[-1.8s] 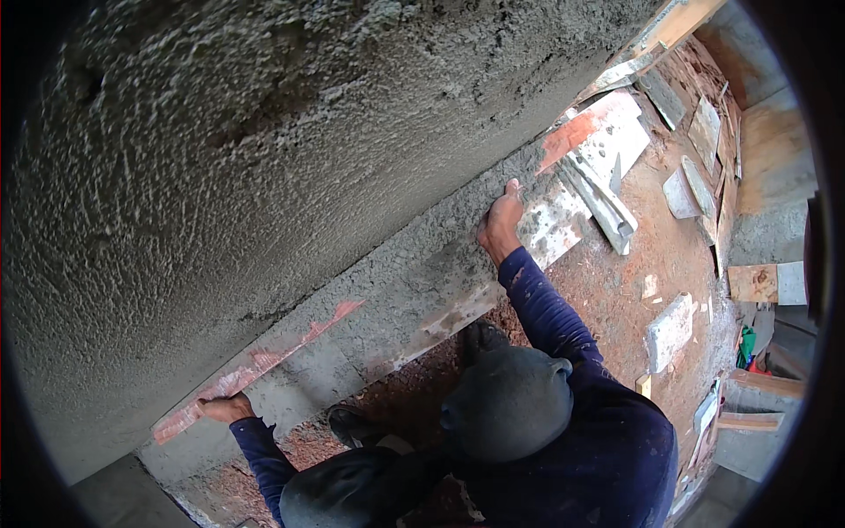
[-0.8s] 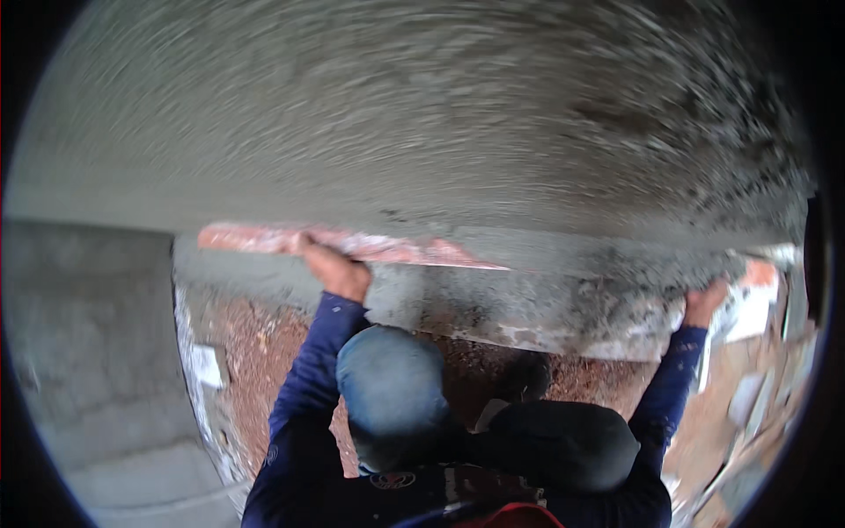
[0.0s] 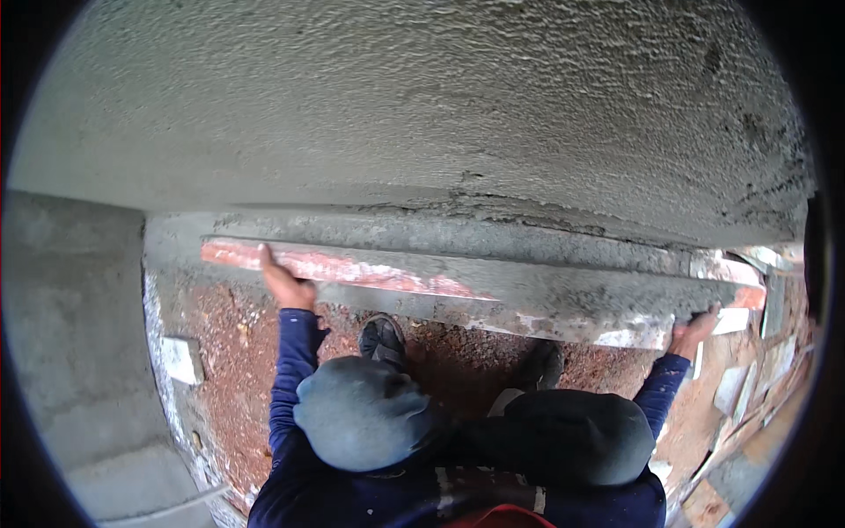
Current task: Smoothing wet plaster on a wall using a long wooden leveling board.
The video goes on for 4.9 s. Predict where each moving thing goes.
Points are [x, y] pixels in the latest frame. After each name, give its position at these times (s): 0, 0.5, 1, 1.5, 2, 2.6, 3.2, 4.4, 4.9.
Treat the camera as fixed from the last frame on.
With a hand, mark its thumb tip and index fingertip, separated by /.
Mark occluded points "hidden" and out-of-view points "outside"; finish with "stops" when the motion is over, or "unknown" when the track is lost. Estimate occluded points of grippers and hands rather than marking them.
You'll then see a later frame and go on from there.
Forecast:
long reddish wooden leveling board: [491, 280] [528, 255] [543, 236] [577, 239] [607, 242] [520, 247] [541, 232] [508, 256] [529, 234]
left hand: [261, 250]/[275, 240] [225, 212]/[239, 204] [226, 200]/[238, 196] [240, 190]/[254, 181] [298, 189]/[316, 177] [215, 212]/[231, 204] [209, 196]/[222, 187] [254, 234]/[272, 215] [226, 201]/[244, 194]
right hand: [716, 300]/[708, 287] [694, 283]/[679, 274] [695, 272]/[674, 268] [730, 271]/[712, 264] [761, 277]/[753, 269] [698, 278]/[686, 265] [708, 268]/[689, 262] [743, 268]/[736, 255] [701, 273]/[689, 260]

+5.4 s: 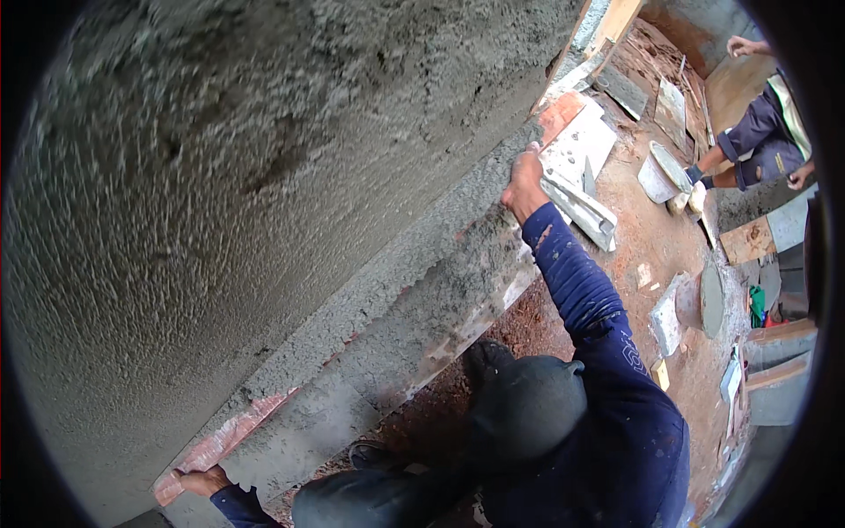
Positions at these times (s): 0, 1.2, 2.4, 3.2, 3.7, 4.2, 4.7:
long reddish wooden leveling board: [367, 284] [399, 281] [369, 267] [368, 270] [323, 342] [367, 287] [396, 257]
left hand: [171, 467]/[173, 450] [169, 477]/[175, 457] [139, 476]/[142, 458] [170, 434]/[177, 406] [174, 474]/[176, 457] [165, 484]/[170, 470] [165, 469]/[169, 451]
right hand: [532, 142]/[517, 154] [578, 114]/[558, 115] [560, 113]/[543, 118] [586, 69]/[574, 69] [552, 141]/[537, 139] [511, 144]/[505, 150] [562, 115]/[539, 116]

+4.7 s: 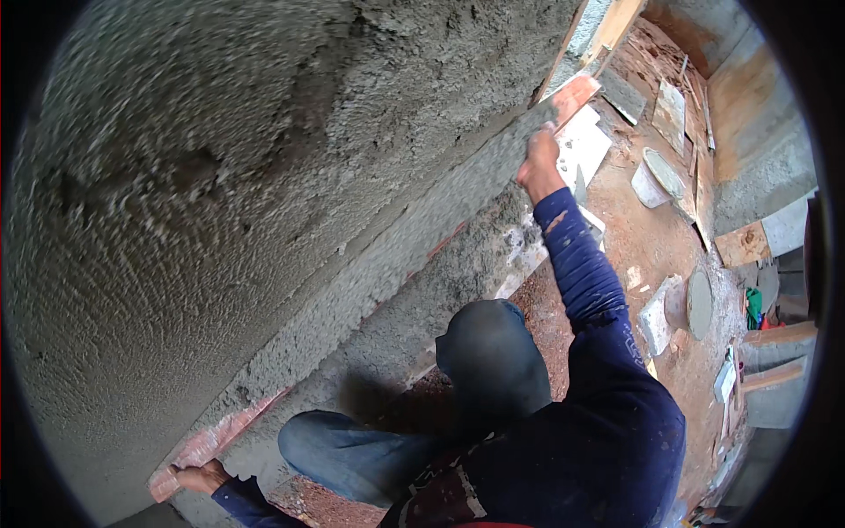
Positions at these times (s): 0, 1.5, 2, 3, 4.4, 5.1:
long reddish wooden leveling board: [372, 273] [358, 412] hidden hidden hidden hidden
left hand: [169, 463]/[172, 446] outside unknown
right hand: [548, 122]/[526, 123] [528, 227]/[508, 227] [356, 416]/[330, 420] [626, 425]/[618, 431] [636, 522]/[628, 511] [531, 448]/[510, 440]

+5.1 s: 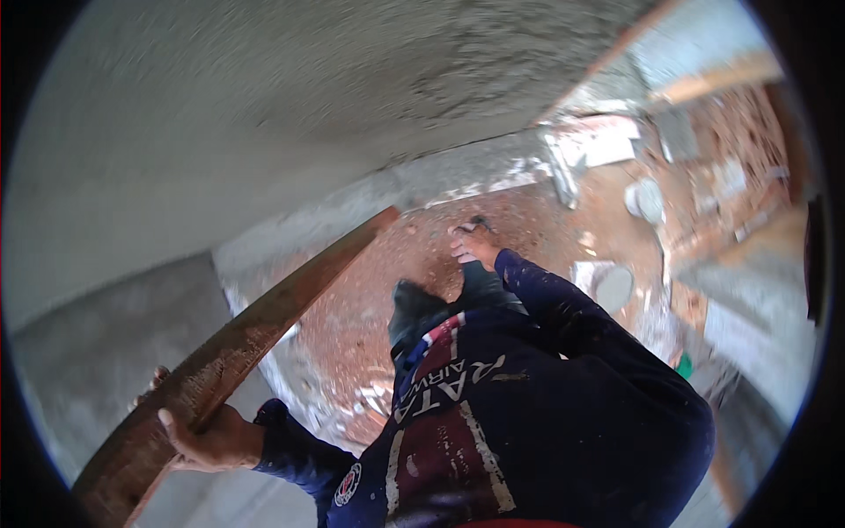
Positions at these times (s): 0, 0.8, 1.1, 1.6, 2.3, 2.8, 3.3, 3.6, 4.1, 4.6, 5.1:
long reddish wooden leveling board: [251, 337] [331, 310] [367, 270] [445, 206] [418, 156] [477, 141] [450, 146] [423, 156] [421, 156] [457, 146] [462, 145]
left hand: [164, 407]/[138, 404] [191, 379]/[185, 357] [228, 320]/[233, 310] [316, 240]/[318, 244] [331, 182]/[332, 178] [325, 181]/[324, 177] [321, 185]/[319, 179] [323, 189]/[324, 182] [331, 186]/[324, 187] [323, 188]/[323, 183] [308, 189]/[307, 185]
right hand: [456, 231]/[453, 234] [529, 193]/[521, 197] [590, 179]/[575, 176] [592, 155]/[583, 150] [579, 116]/[575, 109] [569, 123]/[561, 118] [571, 122]/[564, 115] [569, 120]/[565, 114] [562, 117]/[559, 113] [557, 126]/[552, 124] [540, 128]/[543, 126]

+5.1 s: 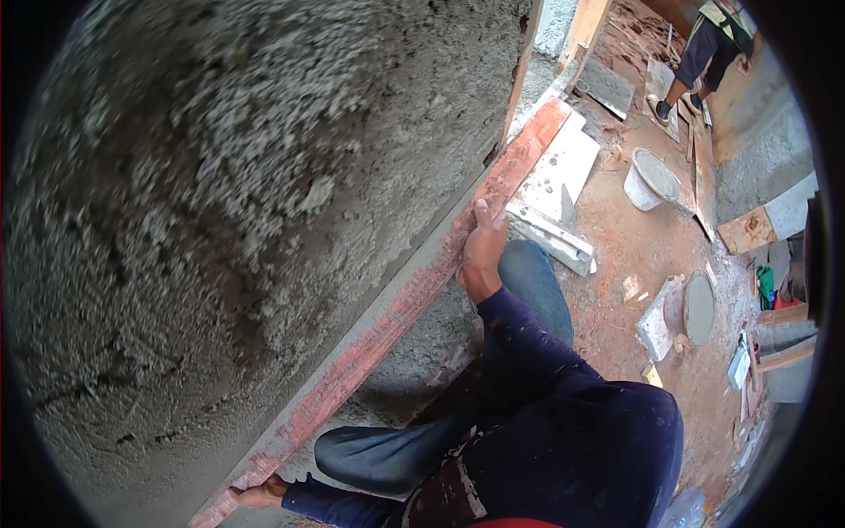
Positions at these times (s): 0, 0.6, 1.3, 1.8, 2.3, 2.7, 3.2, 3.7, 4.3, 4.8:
long reddish wooden leveling board: [383, 327] [390, 316] [349, 358] [342, 409] [367, 372] [361, 367] [373, 354] [381, 323] [368, 374] [358, 368]
left hand: [228, 485]/[228, 474] [246, 478]/[244, 468] [285, 437]/[285, 436] [277, 490]/[274, 479] [255, 493]/[252, 487] [246, 496]/[243, 486] [245, 495]/[241, 484] [255, 468]/[253, 452] [269, 495]/[265, 483] [245, 505]/[243, 493]
right hand: [483, 204]/[485, 197] [495, 187]/[489, 182] [529, 100]/[523, 107] [481, 199]/[479, 199] [458, 251]/[456, 244] [453, 249]/[447, 247] [463, 230]/[458, 226] [521, 117]/[519, 117] [499, 167]/[494, 165] [436, 261]/[438, 254]

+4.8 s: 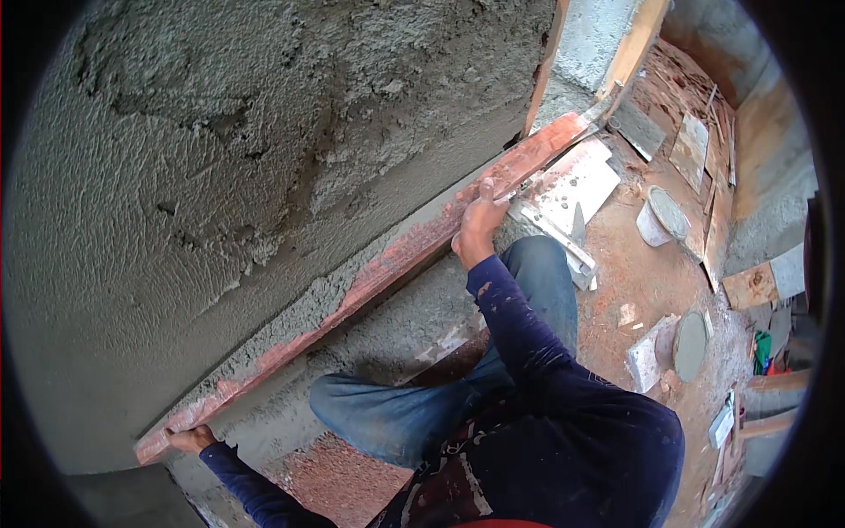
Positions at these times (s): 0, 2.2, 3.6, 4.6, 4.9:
long reddish wooden leveling board: [363, 280] [362, 271] [402, 188] [365, 228] [386, 212]
left hand: [164, 426]/[168, 414] [143, 430]/[145, 419] [169, 323]/[182, 310] [117, 416]/[122, 406] [117, 414]/[123, 401]
right hand: [487, 182]/[488, 180] [521, 152]/[514, 156] [624, 64]/[615, 63] [512, 139]/[510, 144] [544, 111]/[534, 117]

